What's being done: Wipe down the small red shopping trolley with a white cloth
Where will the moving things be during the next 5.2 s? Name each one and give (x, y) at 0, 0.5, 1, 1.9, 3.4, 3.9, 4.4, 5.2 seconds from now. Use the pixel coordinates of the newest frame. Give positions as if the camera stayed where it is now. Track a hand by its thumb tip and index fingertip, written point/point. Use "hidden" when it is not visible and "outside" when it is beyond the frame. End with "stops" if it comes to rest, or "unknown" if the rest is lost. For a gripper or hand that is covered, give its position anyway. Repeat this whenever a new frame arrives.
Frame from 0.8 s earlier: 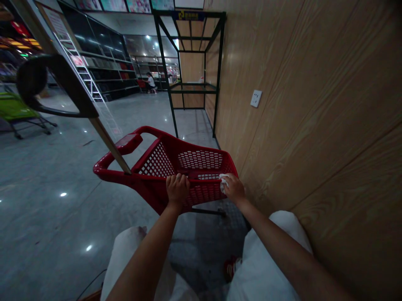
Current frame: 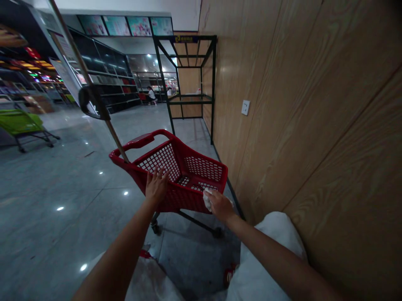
small red shopping trolley: (176, 177) (181, 172) (187, 172) (190, 171) (193, 168) stops
white cloth: (207, 199) (207, 193) (215, 191) (200, 199) (199, 193) stops
smartphone with lit screen: hidden hidden hidden hidden outside outside outside (207, 207)
left hand: (167, 179)/(170, 173) (191, 201)/(193, 198) (196, 207)/(192, 198) (193, 209)/(195, 199) outside unknown
right hand: (211, 201)/(203, 192) (213, 196)/(203, 188) (218, 193)/(208, 186) (198, 195)/(196, 189) outside outside (201, 275)/(200, 282) (206, 216)/(207, 198)

